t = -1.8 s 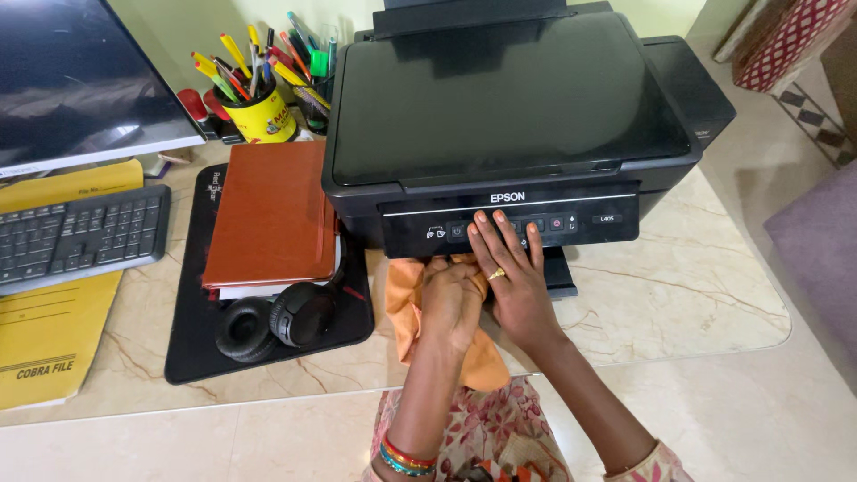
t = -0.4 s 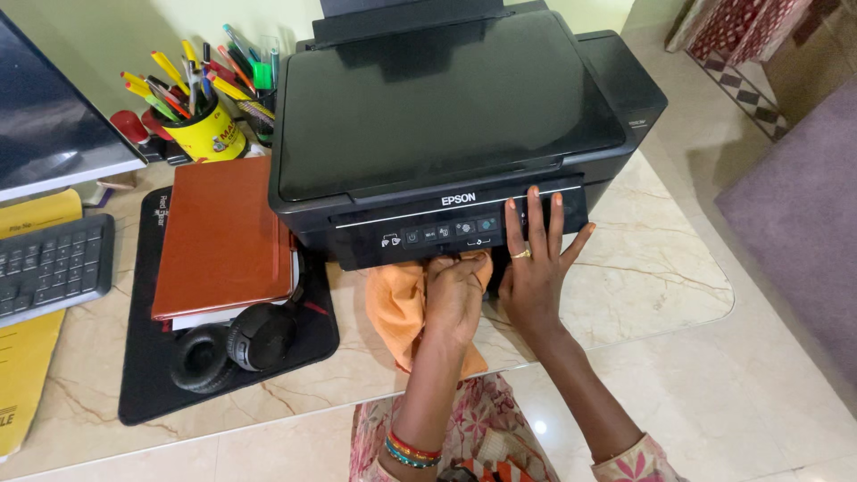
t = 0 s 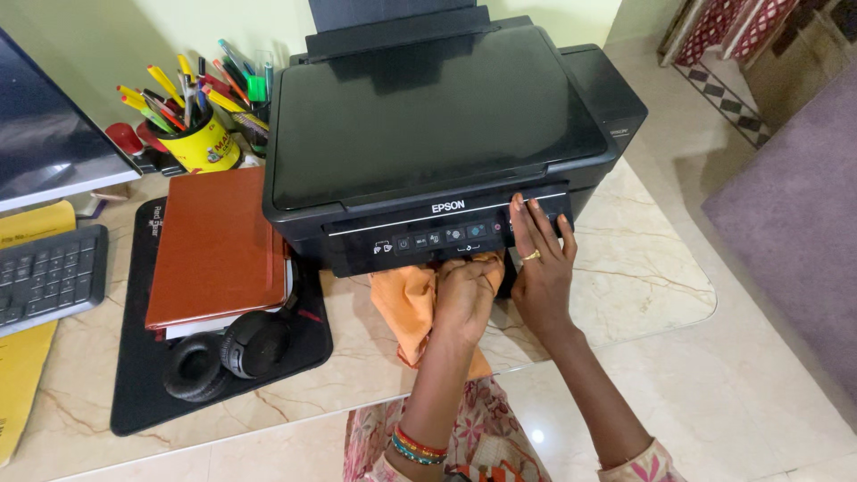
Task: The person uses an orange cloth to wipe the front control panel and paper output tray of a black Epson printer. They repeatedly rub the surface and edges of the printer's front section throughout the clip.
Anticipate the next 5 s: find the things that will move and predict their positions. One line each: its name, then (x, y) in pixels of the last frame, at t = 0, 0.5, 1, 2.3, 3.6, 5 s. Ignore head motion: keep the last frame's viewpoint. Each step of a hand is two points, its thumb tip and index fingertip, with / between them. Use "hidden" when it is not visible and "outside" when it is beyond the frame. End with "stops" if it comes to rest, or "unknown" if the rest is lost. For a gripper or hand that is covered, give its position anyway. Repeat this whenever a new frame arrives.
orange cloth: (412, 305) (447, 295) (445, 295) (380, 333) (337, 313) (337, 313)
left hand: (490, 260)/(488, 247) (524, 255)/(522, 233) (529, 266)/(522, 226) (334, 293)/(316, 286) (417, 255)/(421, 247) (420, 238)/(414, 227)
right hand: (531, 258)/(516, 201) (546, 253)/(552, 184) (538, 261)/(539, 191) (476, 252)/(462, 255) (469, 247)/(462, 245) (465, 226)/(462, 228)

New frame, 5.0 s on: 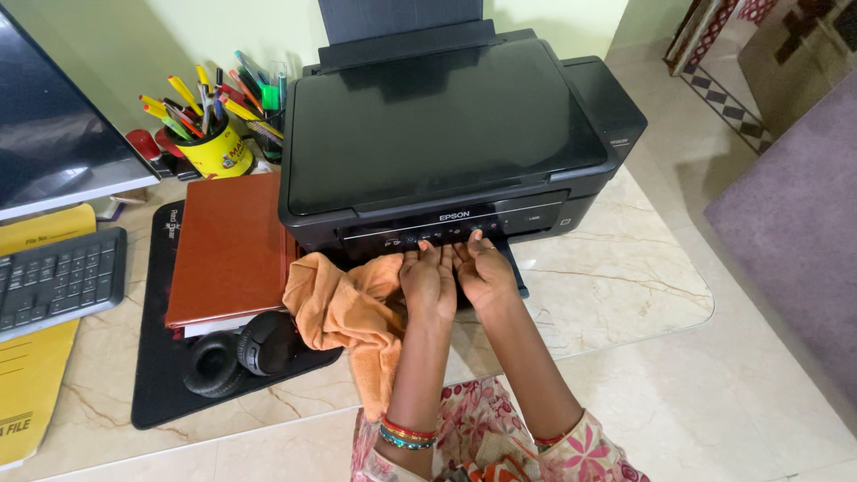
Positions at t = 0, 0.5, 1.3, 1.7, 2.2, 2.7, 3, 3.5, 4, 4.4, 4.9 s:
orange cloth: (352, 312) (352, 312) (352, 312) (336, 321) (354, 320) (352, 309) (343, 304) (359, 309) (378, 316) (376, 328) (353, 338)
left hand: (430, 245)/(424, 234) (431, 244)/(428, 233) (434, 253)/(429, 233) (406, 297)/(399, 275) (378, 299)/(363, 276) (416, 291)/(423, 260) (420, 288)/(408, 262) (384, 296)/(367, 290) (370, 290)/(370, 290) (378, 303)/(355, 289) (325, 295)/(319, 288)
right hand: (474, 233)/(470, 235) (471, 230)/(472, 232) (471, 244)/(462, 229) (464, 276)/(459, 251) (451, 298)/(454, 265) (449, 288)/(469, 247) (446, 285)/(460, 242) (458, 285)/(460, 246) (466, 286)/(468, 263) (465, 287)/(466, 262) (471, 292)/(467, 280)

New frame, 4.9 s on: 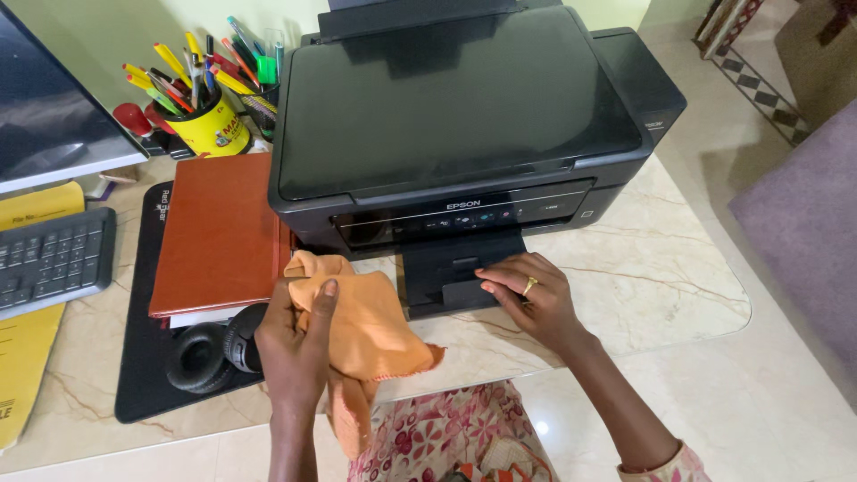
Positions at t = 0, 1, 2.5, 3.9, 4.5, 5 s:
orange cloth: (359, 332) (406, 312) (368, 346) stops
black paper tray stopper flap: (469, 295) hidden (477, 327) stops
left hand: (329, 288)/(323, 279) (391, 278)/(357, 273) (417, 281)/(409, 245) (418, 271)/(419, 236) (422, 276)/(424, 242) (428, 280)/(438, 240)
right hand: (487, 286)/(483, 274) (436, 328)/(443, 319) (466, 286)/(448, 256) (465, 290)/(448, 262) (468, 287)/(453, 266) (468, 286)/(454, 267)

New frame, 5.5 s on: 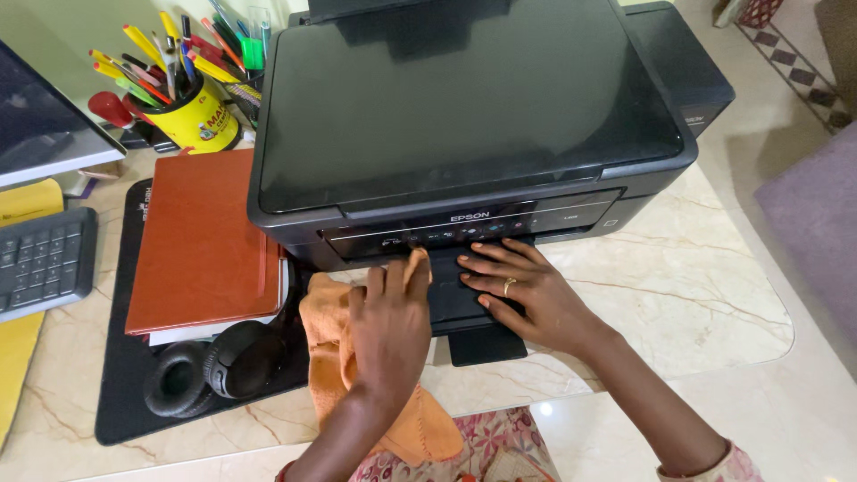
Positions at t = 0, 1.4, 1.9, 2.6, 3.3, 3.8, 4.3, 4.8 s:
left hand: (411, 290)/(416, 256) (417, 289)/(426, 254) (433, 291)/(443, 247) (440, 291)/(447, 252) (442, 305)/(461, 267) (448, 296)/(463, 251) (467, 296)/(487, 251) (471, 295)/(493, 259)
right hand: (481, 302)/(463, 282) (494, 301)/(468, 286) (502, 299)/(481, 285) (510, 316)/(493, 282) (513, 317)/(496, 286) (519, 314)/(496, 288) (521, 315)/(500, 290) (523, 315)/(507, 289)

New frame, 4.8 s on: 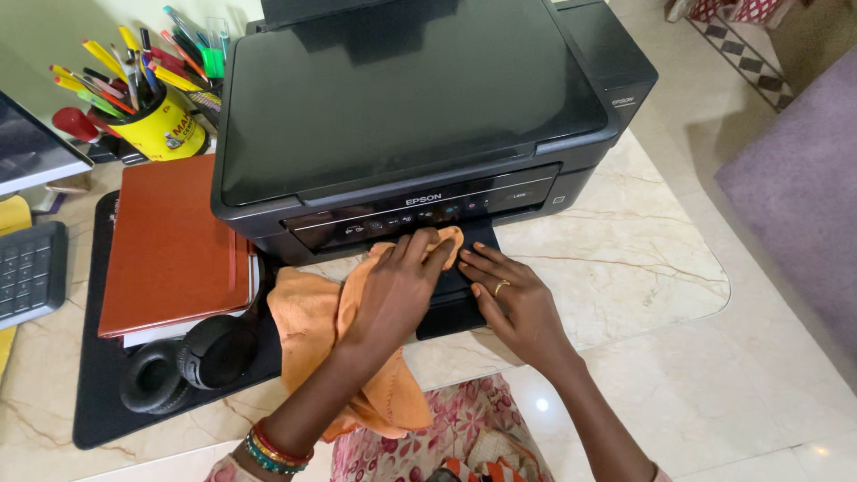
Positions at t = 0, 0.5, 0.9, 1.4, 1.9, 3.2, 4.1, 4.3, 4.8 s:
orange cloth: (341, 335) (347, 335) (341, 336) (344, 334) (347, 332) (349, 334) (355, 336) (352, 327) (350, 314)
left hand: (431, 273)/(449, 239) (432, 280)/(444, 242) (432, 277)/(458, 240) (446, 267)/(466, 229) (461, 259)/(470, 218) (461, 272)/(485, 233) (443, 281)/(495, 250) (441, 288)/(500, 268) (430, 275)/(481, 247)
right hand: (478, 287)/(463, 265) (481, 290)/(471, 275) (485, 287)/(478, 271) (498, 276)/(491, 264) (502, 271)/(499, 253) (512, 276)/(499, 251) (514, 272)/(505, 226) (520, 280)/(500, 230) (516, 277)/(491, 235)

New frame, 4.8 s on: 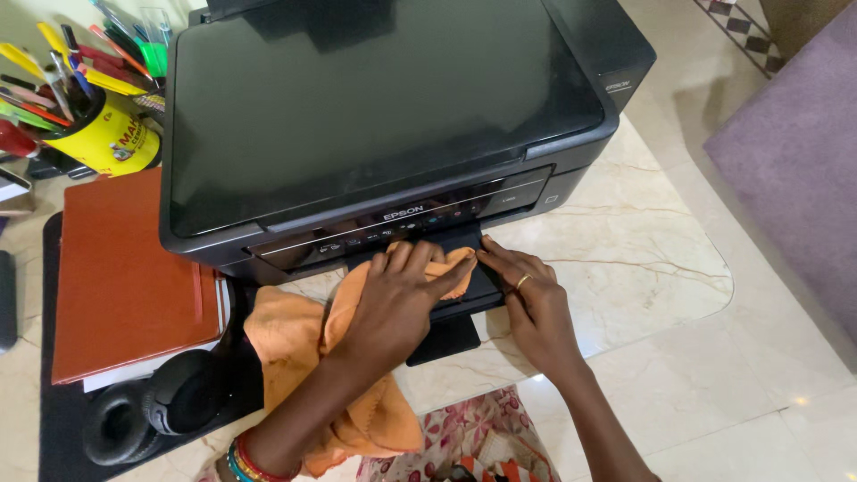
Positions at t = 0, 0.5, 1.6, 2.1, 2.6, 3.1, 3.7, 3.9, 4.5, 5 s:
orange cloth: (332, 351) (327, 352) (321, 350) (330, 355) (321, 368) (319, 385) (318, 384) stops
left hand: (417, 297)/(470, 262) (450, 302)/(468, 264) (426, 304)/(447, 285) (455, 305)/(473, 290) (468, 310)/(482, 298) (423, 286)/(416, 277) (439, 290)/(441, 275) (438, 296)/(438, 283) (412, 278)/(412, 267) (411, 285)/(416, 274)
right hand: (511, 293)/(480, 250) (505, 290)/(482, 241) (502, 304)/(468, 258) (517, 297)/(503, 224) (510, 300)/(496, 227) (479, 295)/(468, 259) (471, 295)/(459, 259) (464, 300)/(451, 257) stops

